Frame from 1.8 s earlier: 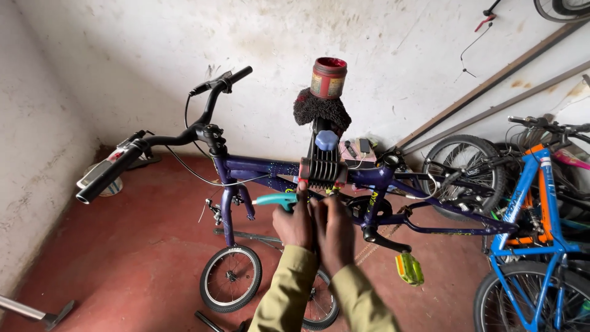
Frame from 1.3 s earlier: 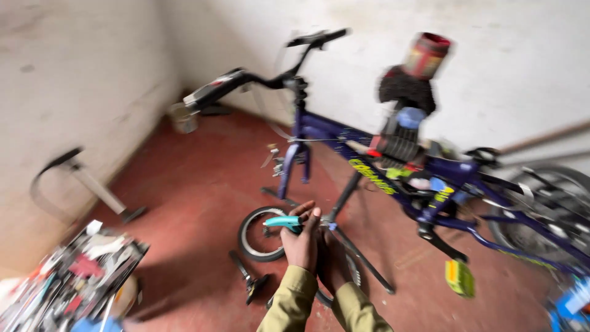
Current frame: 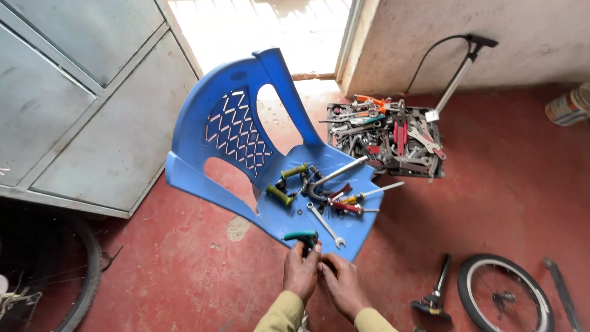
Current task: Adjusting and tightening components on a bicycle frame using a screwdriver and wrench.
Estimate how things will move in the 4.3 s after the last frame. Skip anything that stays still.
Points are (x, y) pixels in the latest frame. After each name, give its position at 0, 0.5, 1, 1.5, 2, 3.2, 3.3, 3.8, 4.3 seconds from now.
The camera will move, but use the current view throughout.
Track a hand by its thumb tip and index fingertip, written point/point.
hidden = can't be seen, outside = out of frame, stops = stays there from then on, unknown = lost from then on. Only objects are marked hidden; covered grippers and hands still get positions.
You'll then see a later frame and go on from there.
teal T-handle hex wrench: (302, 238) (309, 220) (315, 198) stops
yellow and black screwdriver: (362, 196) (362, 196) (362, 196) (362, 196) (357, 195) (334, 190) (334, 189) (330, 187) (342, 166)
small black bicycle bell with clamp: hidden (287, 178) (287, 178) (287, 178) (316, 174) hidden hidden hidden hidden
left hand: (319, 247)/(319, 243) (318, 225)/(317, 224) (293, 190)/(294, 184) (291, 186)/(286, 176) (323, 175)/(312, 171) (301, 198)/(303, 187) (299, 188)/(301, 180) (292, 194)/(296, 187) (311, 159)/(297, 151)
right hand: (321, 264)/(315, 263) (326, 231)/(322, 231) (325, 211)/(327, 213) (361, 195)/(356, 188) (359, 191)/(357, 185) (337, 189)/(329, 180) (338, 188)/(329, 180) (328, 185)/(325, 184) (326, 160)/(322, 161)

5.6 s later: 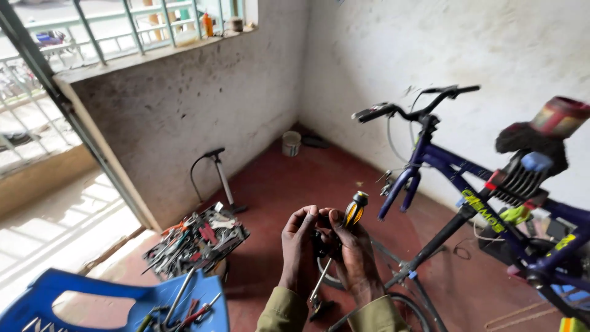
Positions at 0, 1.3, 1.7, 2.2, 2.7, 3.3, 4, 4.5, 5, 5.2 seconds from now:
yellow and black screwdriver: (352, 216) (394, 128) (396, 135) (410, 138) (409, 137) (412, 134) (401, 144) (415, 139) (495, 69) (506, 59)
small black bicycle bell with clamp: (320, 243) (359, 127) (367, 132) (379, 135) (381, 141) (377, 135) (372, 161) (366, 144) (381, 117) (377, 122)
small black ribbed rubber strip: hidden (375, 117) (378, 121) (389, 124) hidden hidden hidden hidden (466, 86) (481, 76)
black bicycle handlebar with brake levers: (419, 114) (393, 85) (392, 84) (400, 92) (400, 96) (397, 92) (400, 91) (400, 91) (422, 85) (432, 89)
left hand: (313, 206)/(317, 210) (376, 99)/(373, 117) (388, 94)/(395, 116) (394, 101)/(403, 120) (401, 105)/(402, 124) (400, 102)/(401, 120) (374, 111)/(393, 148) (370, 101)/(390, 137) (396, 110)/(402, 110) (392, 113)/(396, 111)
right hand: (329, 204)/(322, 205) (372, 122)/(382, 113) (375, 125)/(384, 119) (390, 128)/(397, 125) (390, 127)/(396, 127) (391, 127)/(394, 128) (375, 141)/(382, 142) (391, 130)/(392, 133) (466, 80)/(466, 83) (480, 69)/(482, 74)

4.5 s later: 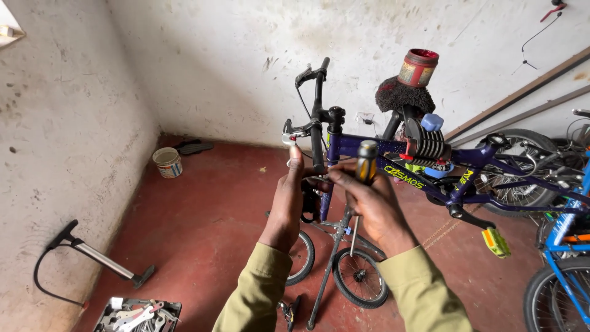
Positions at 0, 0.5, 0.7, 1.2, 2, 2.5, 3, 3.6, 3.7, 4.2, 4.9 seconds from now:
yellow and black screwdriver: (365, 172) (395, 55) (390, 36) (375, 34) (430, 44) (477, 69) (481, 81) (478, 80) (475, 81) (491, 83) (483, 88)
small black bicycle bell with clamp: (311, 199) (312, 157) (308, 163) (293, 145) (277, 125) (277, 110) hidden hidden hidden hidden hidden
small black ribbed rubber strip: hidden (373, 79) (373, 59) (361, 48) (410, 57) (452, 74) (461, 83) (457, 86) (457, 86) (456, 102) hidden
black bicycle handlebar with brake levers: (318, 114) (340, 98) (346, 95) (339, 88) (322, 110) (317, 118) (315, 113) (412, 75) (414, 74) (405, 92) (417, 95)
left hand: (294, 146)/(327, 172) (328, 143)/(327, 135) (320, 144)/(317, 134) (293, 131)/(293, 131) (258, 101)/(267, 102) (262, 84)/(270, 85) (280, 73)/(268, 83) (447, 84)/(446, 83) (454, 90)/(448, 84) (435, 104)/(441, 104) (445, 108)/(451, 106)
right hand: (333, 171)/(331, 170) (372, 73)/(371, 76) (372, 52)/(373, 56) (361, 45)/(363, 47) (412, 52)/(410, 53) (455, 83)/(456, 70) (463, 93)/(469, 81) (461, 95)/(464, 85) (460, 97)/(466, 87) (471, 105)/(474, 96) (469, 101)/(478, 96)

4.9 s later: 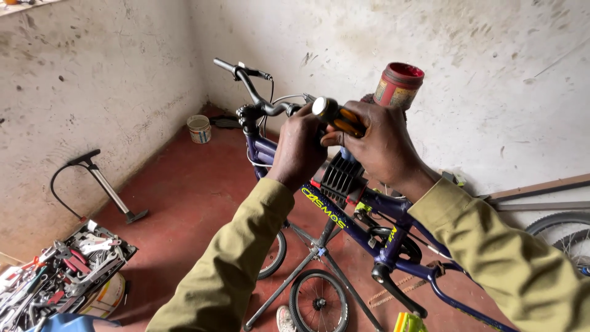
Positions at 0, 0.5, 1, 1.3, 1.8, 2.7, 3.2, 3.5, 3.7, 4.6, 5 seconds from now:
yellow and black screwdriver: (344, 120) (353, 113) (358, 125) (362, 116) (361, 111) (356, 108) (365, 100) (370, 102) (361, 109) (390, 111) (357, 100)
small black bicycle bell with clamp: hidden (327, 132) (300, 164) (303, 167) (320, 148) (272, 126) (325, 120) (329, 118) (326, 122) (268, 168) (272, 179)
black bicycle handlebar with brake levers: (263, 106) (260, 104) (261, 106) (259, 107) (262, 106) (261, 106) (262, 106) (234, 111) stops
left hand: (321, 137)/(323, 135) (340, 138)/(336, 125) (298, 142)/(296, 124) (286, 138)/(299, 137) (320, 156)/(311, 129) (270, 122)/(264, 108) (331, 126)/(324, 93) (335, 124)/(328, 93) (330, 127)/(318, 96) (276, 165)/(275, 162) (289, 176)/(286, 173)
right hand: (321, 132)/(332, 129) (331, 133)/(340, 128) (335, 141)/(339, 137) (344, 135)/(346, 127) (335, 134)/(334, 122) (334, 127)/(340, 121) (337, 123)/(339, 119) (343, 126)/(339, 117) (339, 132)/(345, 125) (426, 45)/(398, 59) (396, 64)/(372, 69)

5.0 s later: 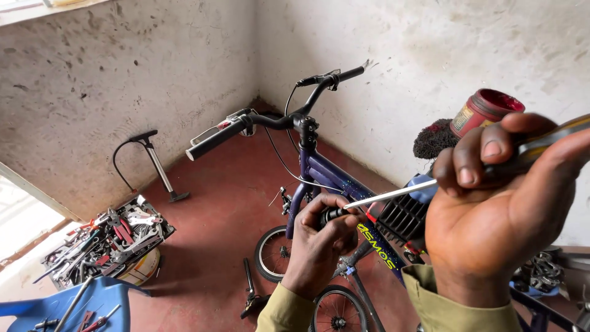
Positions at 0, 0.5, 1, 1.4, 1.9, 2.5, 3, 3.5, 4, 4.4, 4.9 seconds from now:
yellow and black screwdriver: (489, 169) (365, 154) (278, 122) (326, 131) (339, 141) (368, 124) (347, 131) (297, 131) (205, 207) (222, 237) (250, 266)
small black bicycle bell with clamp: (332, 217) (283, 201) (245, 170) (245, 175) (258, 188) (267, 194) (265, 201) (261, 195) (221, 195) (238, 157) (250, 165)
left hand: (352, 218)/(349, 213) (296, 207)/(301, 195) (244, 166)/(254, 159) (247, 159)/(252, 170) (259, 174)/(258, 183) (266, 178)/(278, 184) (266, 188)/(271, 194) (264, 180)/(264, 186) (225, 166)/(228, 186) (228, 150)/(240, 146) (246, 166)/(258, 154)
right hand: (585, 142)/(515, 128) (402, 128)/(391, 124) (266, 83)/(342, 43) (350, 49)/(399, 64) (365, 62)/(411, 172) (372, 50)/(416, 51) (358, 76)/(387, 88) (313, 113)/(321, 90) (205, 205)/(224, 240) (220, 249)/(208, 265) (243, 285)/(253, 277)

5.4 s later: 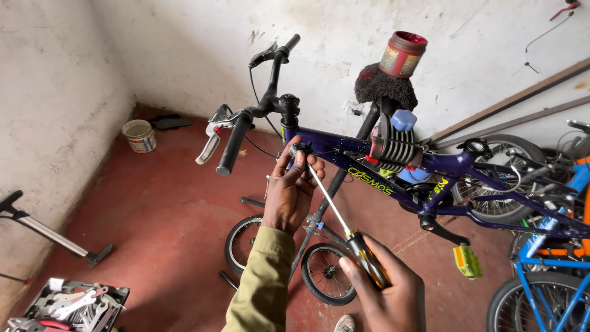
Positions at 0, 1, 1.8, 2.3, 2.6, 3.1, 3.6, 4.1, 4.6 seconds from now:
yellow and black screwdriver: (355, 241) (348, 230) (359, 242) (361, 244) (353, 249) (360, 247) (363, 243) (365, 239) (368, 239)
small black bicycle bell with clamp: (300, 150) (297, 151) (301, 161) (304, 164) (305, 167) stops
left hand: (301, 155)/(300, 137) (296, 152)/(294, 138) (299, 163)/(300, 149) (304, 170)/(304, 152) (306, 174)/(306, 158) (305, 178)/(302, 155) (307, 180)/(302, 154) (306, 178)/(303, 156) (310, 183)/(303, 156)
right hand: (353, 259)/(360, 234) (340, 244)/(350, 224) (391, 241)/(350, 248) (384, 252)/(365, 245) (357, 265)/(344, 253) (384, 255)/(349, 261) (401, 246)/(361, 264) (395, 246)/(374, 258) (392, 251)/(375, 254)

